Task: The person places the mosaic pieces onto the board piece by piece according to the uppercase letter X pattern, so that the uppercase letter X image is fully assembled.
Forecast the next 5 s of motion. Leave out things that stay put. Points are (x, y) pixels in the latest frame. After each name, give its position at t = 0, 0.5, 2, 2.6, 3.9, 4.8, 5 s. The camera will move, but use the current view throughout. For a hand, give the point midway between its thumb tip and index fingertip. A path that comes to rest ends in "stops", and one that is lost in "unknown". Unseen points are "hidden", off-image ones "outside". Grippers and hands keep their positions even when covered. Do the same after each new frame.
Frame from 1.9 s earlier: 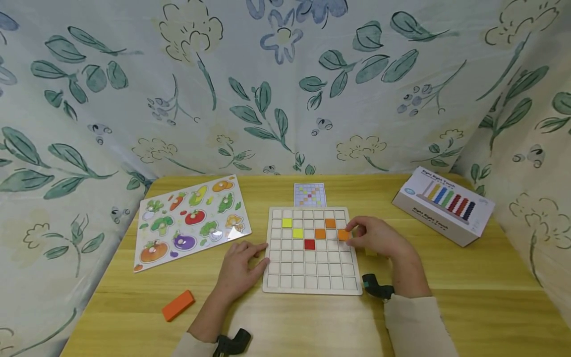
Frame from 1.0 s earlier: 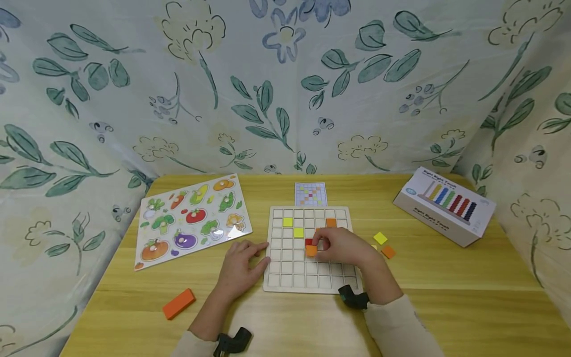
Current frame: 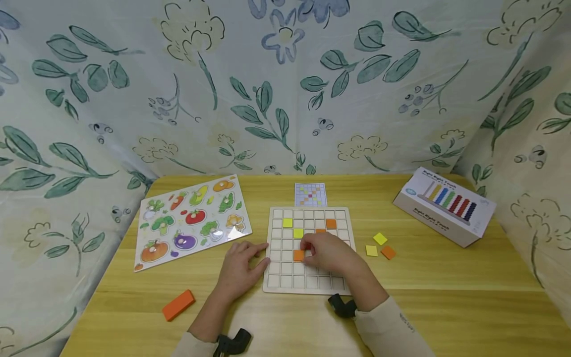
yellow square mosaic tile: (379, 238) (379, 238) (378, 237) (377, 236) (365, 237) (337, 249) (330, 255)
right hand: (308, 258) (326, 245) (387, 238) (386, 239) (373, 241) (345, 253) (338, 258)

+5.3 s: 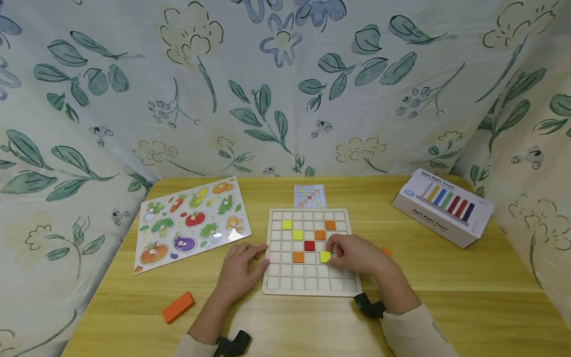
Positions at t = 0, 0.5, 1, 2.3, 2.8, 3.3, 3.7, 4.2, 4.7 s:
orange square mosaic tile: (386, 251) (386, 251) (386, 251) (385, 253) (381, 245) (380, 244) (379, 240) (360, 242) (341, 246)
right hand: (334, 260) (329, 261) (329, 261) (390, 249) (388, 246) (390, 247) (386, 244) (367, 245) (349, 249)

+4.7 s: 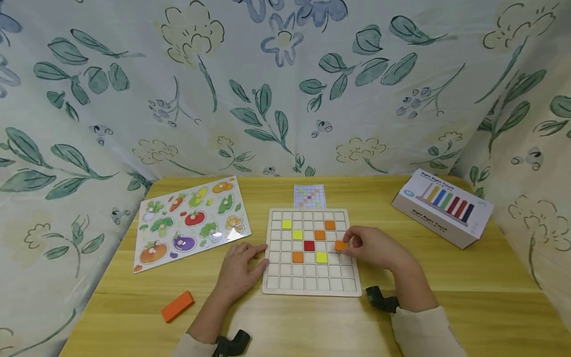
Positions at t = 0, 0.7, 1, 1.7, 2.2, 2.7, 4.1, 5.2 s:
orange square mosaic tile: (341, 246) (308, 259) (295, 269) (286, 269) stops
right hand: (349, 249) (317, 263) (304, 271) (293, 273) (292, 273) (294, 272) (375, 246) (370, 254)

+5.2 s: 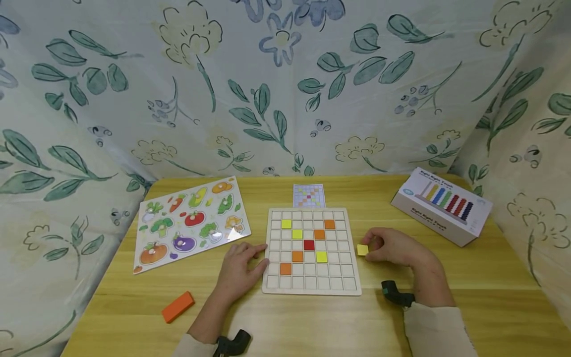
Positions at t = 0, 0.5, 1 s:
yellow square mosaic tile: (362, 250) (343, 260) hidden
right hand: (369, 253) (350, 264) unknown

